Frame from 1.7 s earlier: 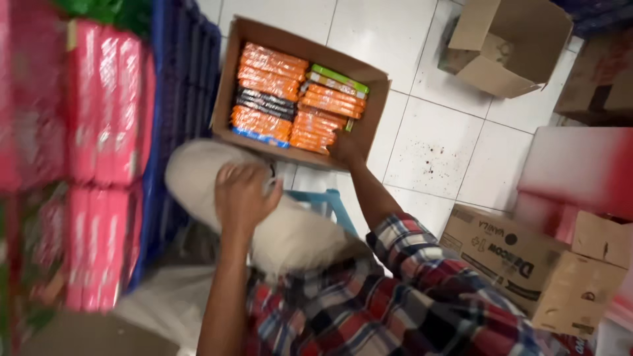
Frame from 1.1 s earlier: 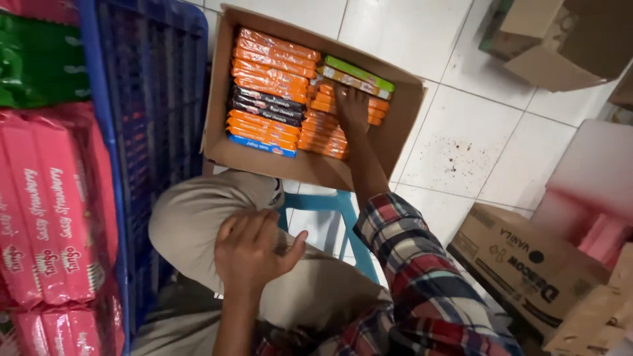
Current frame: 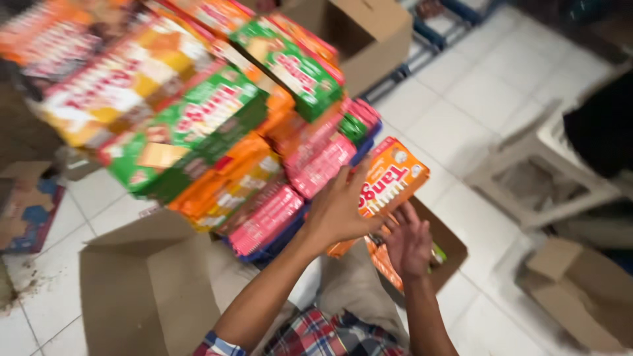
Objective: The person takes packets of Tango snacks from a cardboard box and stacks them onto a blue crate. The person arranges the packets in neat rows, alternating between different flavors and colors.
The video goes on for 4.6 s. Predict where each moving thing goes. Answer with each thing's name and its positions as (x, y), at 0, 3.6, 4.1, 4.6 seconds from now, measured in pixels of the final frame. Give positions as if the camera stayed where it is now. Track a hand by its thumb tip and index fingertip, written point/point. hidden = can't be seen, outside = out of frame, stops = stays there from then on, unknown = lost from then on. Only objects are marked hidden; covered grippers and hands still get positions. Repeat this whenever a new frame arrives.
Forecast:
orange Tango wafer packets: (381, 190) (181, 8) (180, 1) outside
left hand: (381, 226)/(371, 157) outside (215, 35)/outside (205, 33)/(201, 18)

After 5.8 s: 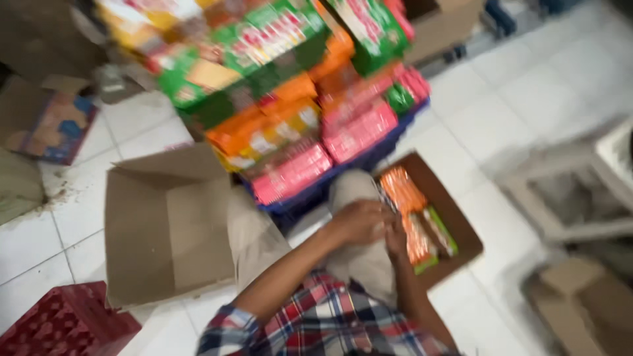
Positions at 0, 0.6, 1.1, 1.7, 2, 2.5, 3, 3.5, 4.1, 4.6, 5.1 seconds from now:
yellow and white Tango packet: hidden (445, 229) (442, 226) (442, 212) (435, 200) (412, 118) outside outside outside outside outside
left hand: (397, 232)/(400, 224) (391, 247)/(385, 233) (403, 232)/(392, 226) (412, 232)/(396, 223) (403, 220)/(395, 194) (427, 151)/(402, 67) outside outside outside (457, 196)/(465, 178) (366, 226)/(369, 217)
right hand: (386, 217)/(386, 209) (415, 253)/(431, 246) (435, 222)/(443, 219) (441, 223)/(454, 218) (441, 206)/(466, 192) (403, 175)/(406, 159) (342, 191)/(361, 167) (343, 190)/(364, 163) (341, 185)/(363, 161) (371, 203)/(378, 187) (422, 249)/(433, 246)

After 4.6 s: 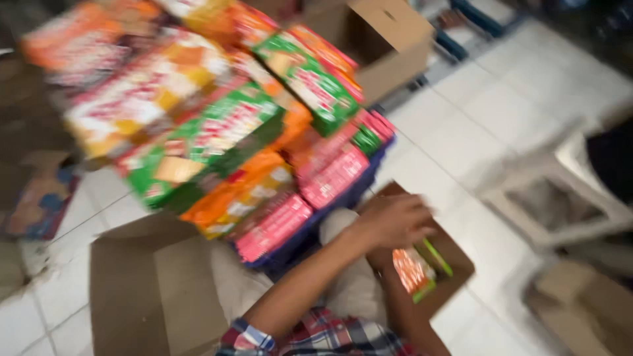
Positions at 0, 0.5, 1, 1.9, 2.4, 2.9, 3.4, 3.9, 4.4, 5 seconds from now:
lime green Tango packet: (436, 257) (436, 257) (429, 246) (403, 226) (275, 173) outside (69, 28) (68, 21) outside hidden
left hand: (432, 233)/(436, 215) (358, 265)/(358, 255) (369, 248)/(366, 245) (394, 247)/(375, 207) (281, 240)/(250, 154) (27, 46)/(9, 1) (75, 50)/(81, 22) (81, 36)/(83, 17) (288, 301)/(302, 283) (362, 291)/(364, 277)
right hand: (359, 239)/(363, 222) (417, 274)/(427, 268) (427, 239)/(432, 232) (415, 234)/(434, 218) (354, 219)/(358, 201) (327, 229)/(336, 203) (325, 228)/(335, 205) (324, 224)/(334, 203) (325, 226)/(331, 203) (392, 290)/(393, 288)

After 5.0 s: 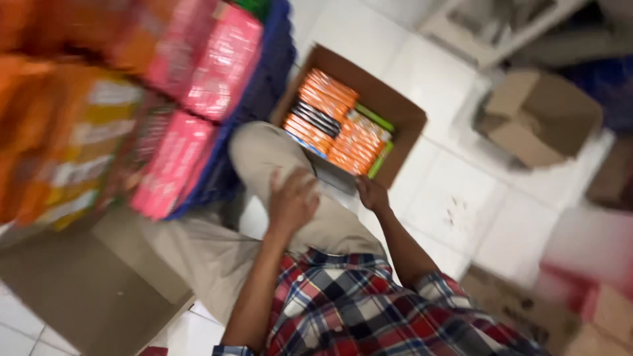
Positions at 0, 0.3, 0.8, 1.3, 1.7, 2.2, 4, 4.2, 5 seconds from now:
blue Tango packet: (305, 144) (305, 144) (305, 144) (301, 142) (308, 137) (338, 134) outside outside outside
left hand: (321, 197)/(319, 183) (316, 185)/(314, 173) (316, 172)/(313, 163) (315, 169)/(313, 162) (317, 168)/(316, 162) (334, 162)/(318, 125) outside outside outside
right hand: (354, 178)/(355, 175) (348, 173)/(350, 173) (320, 155)/(322, 158) (320, 157)/(324, 160) (321, 147)/(323, 147) (363, 132)/(361, 127) unknown

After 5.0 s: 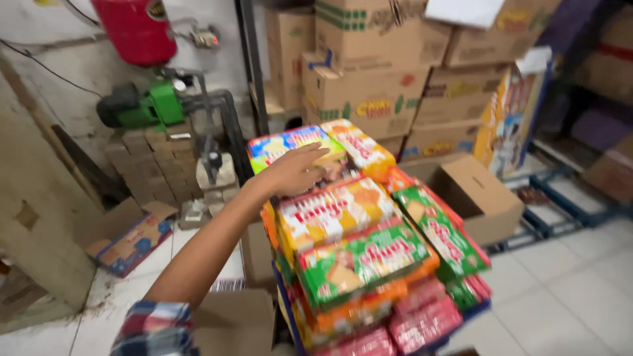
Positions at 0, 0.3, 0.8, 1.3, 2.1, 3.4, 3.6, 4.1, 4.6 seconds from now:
bunch of orange Tango packets: outside outside outside outside outside (533, 318) (533, 279) (444, 212) (437, 214)
left hand: (331, 177)/(333, 160) outside outside outside outside (564, 316)/(478, 232) (539, 346)/(467, 260) outside outside
right hand: (395, 355)/(409, 336) outside outside outside outside outside/(527, 290) (543, 305)/(515, 262) (446, 212)/(421, 205) (427, 214)/(421, 191)

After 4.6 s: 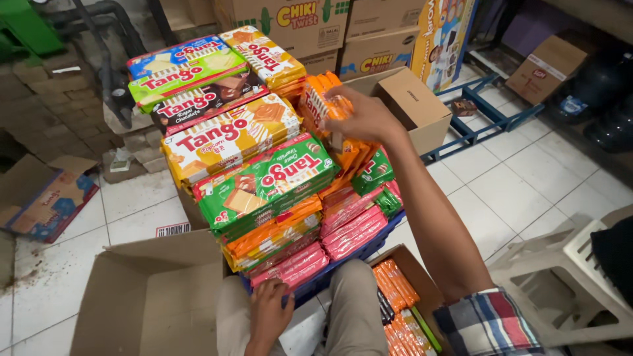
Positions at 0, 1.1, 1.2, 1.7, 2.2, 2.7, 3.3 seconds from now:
bunch of orange Tango packets: (334, 121) (360, 137) stops
black chocolate Tango packets: (385, 307) (385, 307) (385, 307) (385, 307) (381, 298) (376, 297) (405, 306)
left hand: (292, 300)/(290, 292) (314, 318)/(312, 310) (335, 324)/(333, 314) (374, 320)/(373, 309) (378, 312)/(376, 302) (374, 309)/(372, 299) (403, 297)/(388, 272)
right hand: (331, 123)/(328, 100) (450, 165)/(450, 158) (456, 227)/(454, 224) (392, 344)/(398, 339) (373, 301)/(380, 290) (372, 308)/(386, 288) (412, 327)/(425, 303)

